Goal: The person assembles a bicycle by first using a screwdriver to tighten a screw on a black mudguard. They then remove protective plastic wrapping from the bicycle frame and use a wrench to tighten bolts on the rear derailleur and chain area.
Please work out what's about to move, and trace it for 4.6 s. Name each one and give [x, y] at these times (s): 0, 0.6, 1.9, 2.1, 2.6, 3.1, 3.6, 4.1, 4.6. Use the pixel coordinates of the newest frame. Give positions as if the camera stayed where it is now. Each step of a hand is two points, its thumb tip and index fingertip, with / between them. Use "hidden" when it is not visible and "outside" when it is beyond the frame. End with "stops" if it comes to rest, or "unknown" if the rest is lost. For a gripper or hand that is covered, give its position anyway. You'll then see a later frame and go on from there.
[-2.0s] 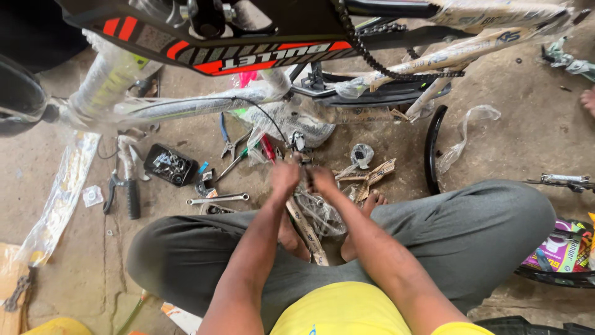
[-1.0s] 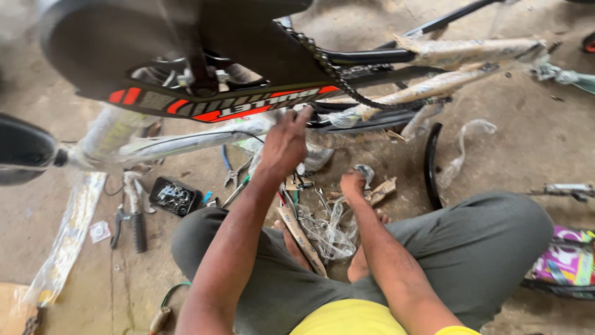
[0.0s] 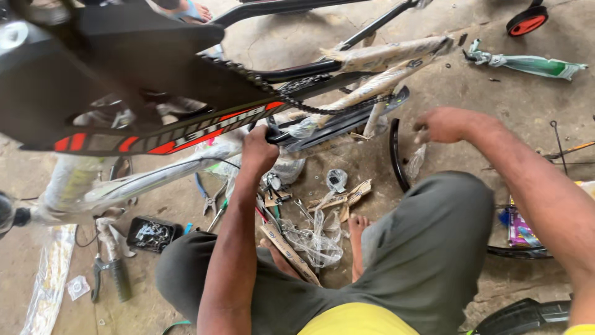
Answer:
long glossy black mudguard with wire stays: [405, 184] [405, 184] [405, 184] [405, 184] [527, 249] [539, 161] [485, 114] [448, 110] [422, 100]
short black plastic mudguard: [349, 123] [347, 123] [485, 332] [466, 289] stops
left hand: [271, 141]/[272, 133] [274, 138]/[271, 129] [343, 135]/[326, 133] [345, 131]/[328, 134] [326, 143]/[320, 146] [301, 144]/[298, 150] [331, 154]/[320, 153] [304, 150]/[291, 150] [290, 120]/[268, 103]
right hand: [413, 141]/[411, 127] [396, 98]/[396, 102] [469, 279]/[467, 272] [529, 265]/[513, 269] [552, 238]/[550, 243] outside [570, 92]/[556, 85] [474, 93]/[470, 85] [405, 119]/[399, 116]

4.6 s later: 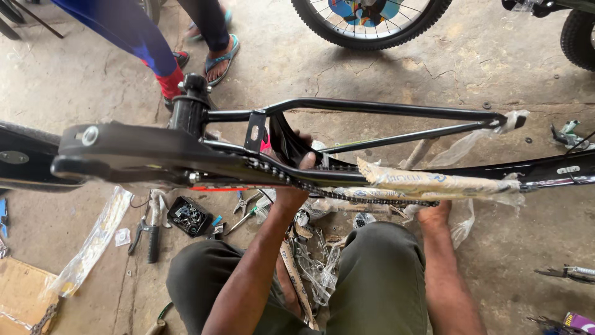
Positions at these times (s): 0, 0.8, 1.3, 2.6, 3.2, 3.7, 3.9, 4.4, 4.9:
long glossy black mudguard with wire stays: [456, 175] [445, 207] [410, 211] [410, 222] [422, 212] [431, 204] [431, 204] [450, 225] [441, 211]
metal wrench: hidden hidden hidden hidden hidden [283, 264] [304, 229] hidden hidden
left hand: [312, 157]/[297, 135] [313, 161]/[308, 149] [290, 183]/[290, 181] [312, 212]/[299, 179] [312, 206]/[302, 172] [282, 208]/[279, 188] [278, 203]/[269, 196] [294, 200]/[295, 194] [267, 209]/[254, 196]
right hand: [439, 179]/[434, 173] [400, 249]/[401, 241] [404, 325]/[406, 318] [262, 261]/[260, 254] [262, 255]/[260, 248] [278, 281]/[279, 266] [295, 258]/[295, 240] [296, 211]/[288, 193] [280, 212]/[272, 180]

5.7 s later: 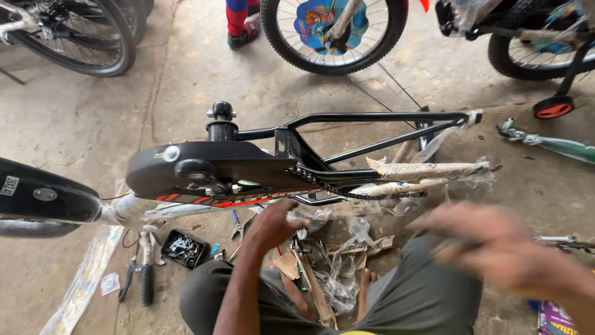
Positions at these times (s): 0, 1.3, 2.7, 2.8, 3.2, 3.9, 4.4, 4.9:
long glossy black mudguard with wire stays: [404, 172] [404, 172] [404, 172] [392, 160] [385, 179] [405, 159] [428, 171] [411, 176]
metal wrench: hidden hidden [407, 141] [497, 162] hidden hidden hidden hidden
left hand: [310, 224]/[299, 205] [314, 231]/[305, 213] [313, 207]/[317, 201] [314, 204]/[318, 198] [319, 173]/[296, 170] [324, 186]/[300, 166] [333, 191]/[310, 158] [312, 179]/[303, 166]
right hand: [433, 257]/[411, 229] [361, 132]/[367, 137] [450, 149]/[431, 136] [499, 185]/[490, 168] [453, 268]/[457, 273] [447, 181]/[447, 185] [414, 187]/[415, 191] [404, 193]/[401, 196]

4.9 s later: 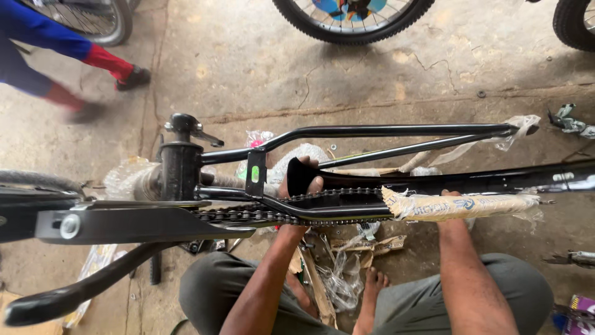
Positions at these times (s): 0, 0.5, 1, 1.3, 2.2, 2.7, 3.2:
long glossy black mudguard with wire stays: [446, 182] [460, 207] [424, 185] [405, 161] [345, 267] [322, 229] [339, 216]
left hand: [319, 178]/[309, 161] [314, 177]/[307, 160] [321, 176]/[302, 153] [301, 171]/[292, 151] [296, 173]/[287, 155] [310, 179]/[289, 158] [303, 178]/[302, 168]
right hand: [432, 176]/[428, 178] [457, 177]/[458, 179] [419, 198]/[426, 195] [419, 212]/[427, 208] [350, 196]/[347, 177] [276, 163]/[276, 140] [277, 175]/[273, 143]

